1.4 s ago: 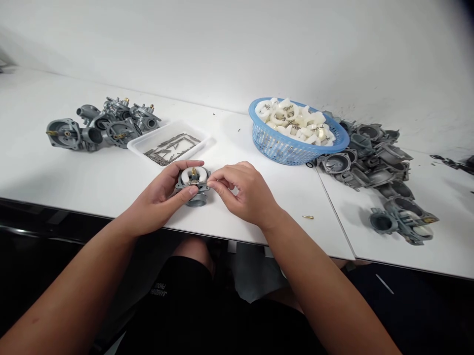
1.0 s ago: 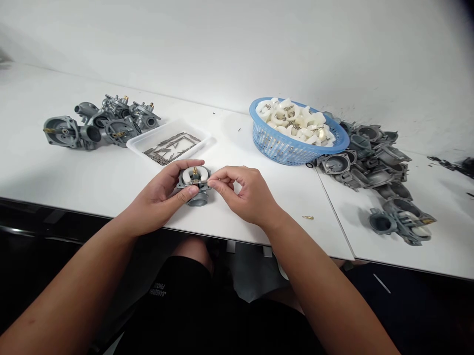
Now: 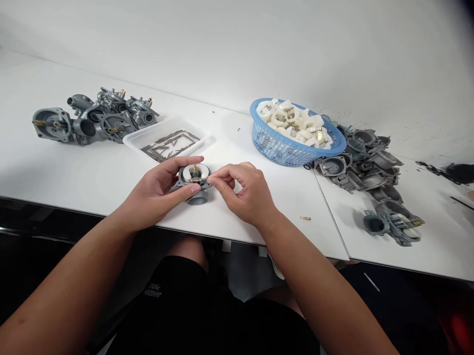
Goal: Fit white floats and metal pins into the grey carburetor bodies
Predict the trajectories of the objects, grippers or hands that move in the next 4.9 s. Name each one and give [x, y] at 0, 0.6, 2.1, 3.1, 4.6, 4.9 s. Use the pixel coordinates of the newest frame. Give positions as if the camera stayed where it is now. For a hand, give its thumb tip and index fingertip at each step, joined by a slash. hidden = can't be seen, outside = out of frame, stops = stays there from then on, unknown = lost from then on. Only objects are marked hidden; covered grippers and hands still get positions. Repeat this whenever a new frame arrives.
right hand: [210, 179]/[211, 187] [208, 181]/[210, 184] [208, 186]/[209, 192] [208, 184]/[208, 188] [193, 217]/[203, 170] [195, 217]/[201, 170]

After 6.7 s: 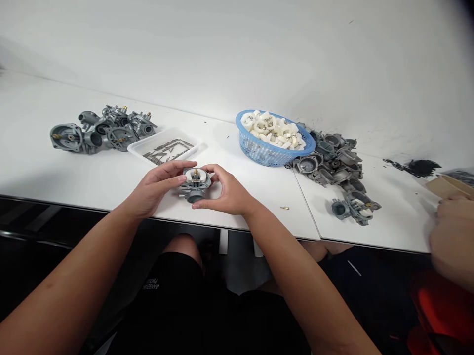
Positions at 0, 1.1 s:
grey carburetor body with white float: [196, 183] [228, 180]
right hand: [191, 209]/[197, 174] [227, 198]/[244, 166]

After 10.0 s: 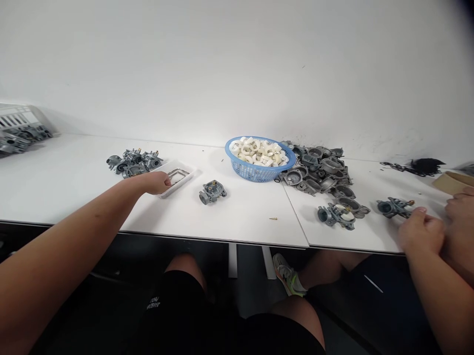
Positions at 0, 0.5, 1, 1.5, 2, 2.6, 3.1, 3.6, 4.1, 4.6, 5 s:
grey carburetor body: [213, 192] [213, 192] [213, 192] [213, 192] [213, 192] [213, 192] [207, 190] [201, 194] stops
small metal pin: hidden hidden hidden hidden [211, 205] [238, 179] [231, 189] [225, 197] stops
left hand: [176, 190]/[167, 190] [170, 175]/[170, 168] [184, 159]/[178, 163] [226, 189]/[218, 193] [211, 205]/[205, 206] [214, 203]/[211, 176] [219, 202]/[207, 188] [210, 205]/[200, 192] [201, 201]/[198, 190] [201, 201]/[198, 185] [202, 199]/[198, 181]
right hand: [416, 209]/[412, 215] [422, 211]/[412, 216] [454, 230]/[430, 220] [301, 221]/[303, 211] [213, 210]/[214, 207] [240, 182]/[238, 184] [237, 192]/[235, 194] [235, 200]/[241, 195] [229, 279]/[240, 252] [205, 342]/[220, 308] [275, 253]/[282, 231]

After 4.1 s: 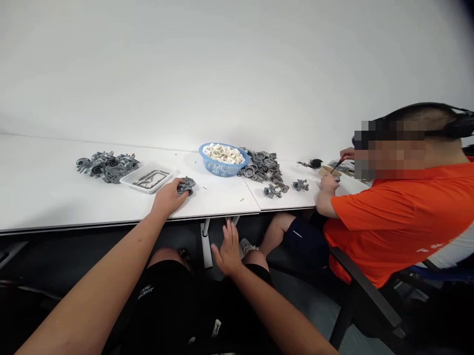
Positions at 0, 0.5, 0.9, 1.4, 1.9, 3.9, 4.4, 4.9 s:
right hand: [214, 244]/[220, 225] [198, 304]/[206, 280] [244, 216]/[246, 204] [222, 192]/[228, 184] [222, 192]/[231, 184] unknown

